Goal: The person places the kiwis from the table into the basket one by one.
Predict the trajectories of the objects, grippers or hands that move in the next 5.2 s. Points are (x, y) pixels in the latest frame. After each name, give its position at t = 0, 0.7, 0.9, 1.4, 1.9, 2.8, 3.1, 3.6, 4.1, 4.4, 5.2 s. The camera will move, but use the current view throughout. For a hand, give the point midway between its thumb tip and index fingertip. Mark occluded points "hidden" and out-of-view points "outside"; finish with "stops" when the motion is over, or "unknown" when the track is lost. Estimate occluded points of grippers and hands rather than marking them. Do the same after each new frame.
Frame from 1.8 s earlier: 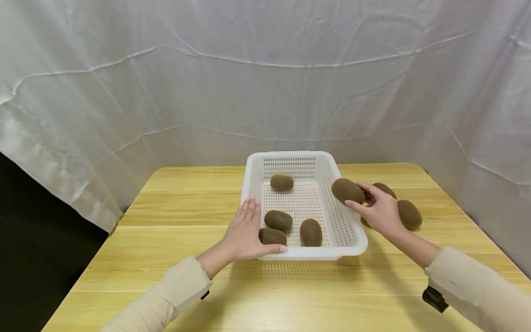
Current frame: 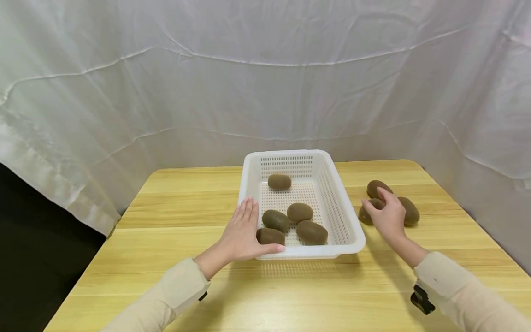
brown kiwi: (370, 211) (371, 209) (371, 209) (372, 207) (371, 205) (374, 191) (370, 186) (350, 190) (333, 194) (319, 211) (319, 211)
right hand: (371, 194) (373, 207) (372, 208) (377, 207) (375, 204) (377, 187) (373, 183) (353, 186) (335, 193) (333, 197) (377, 189)

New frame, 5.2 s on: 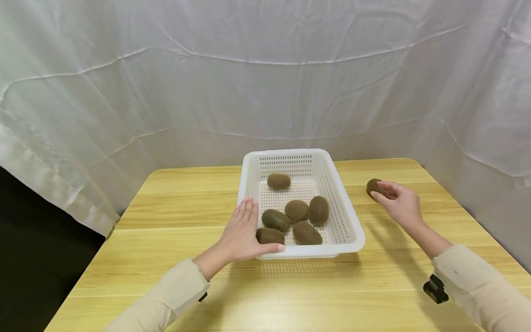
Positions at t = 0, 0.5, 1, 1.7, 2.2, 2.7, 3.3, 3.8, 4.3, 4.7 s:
brown kiwi: (405, 209) (405, 209) (403, 209) (405, 208) (407, 199) (401, 194) (384, 182) (361, 178) (334, 177) (322, 181)
right hand: (376, 188) (398, 192) (404, 201) (410, 207) (409, 199) (404, 192) (387, 179) (364, 177) (337, 176) (324, 180)

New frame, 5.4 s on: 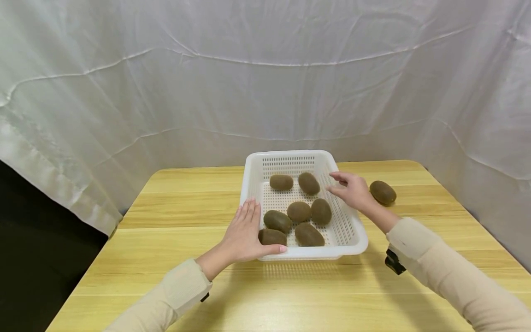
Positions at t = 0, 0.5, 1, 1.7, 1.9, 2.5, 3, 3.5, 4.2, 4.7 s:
brown kiwi: (382, 193) (382, 193) (382, 193) (382, 192) (382, 192) (382, 192) (373, 192) (370, 185) (364, 175) (338, 182)
right hand: (331, 181) (357, 180) (375, 181) (386, 186) (386, 188) (387, 192) (378, 191) (375, 185) (370, 176) (344, 183)

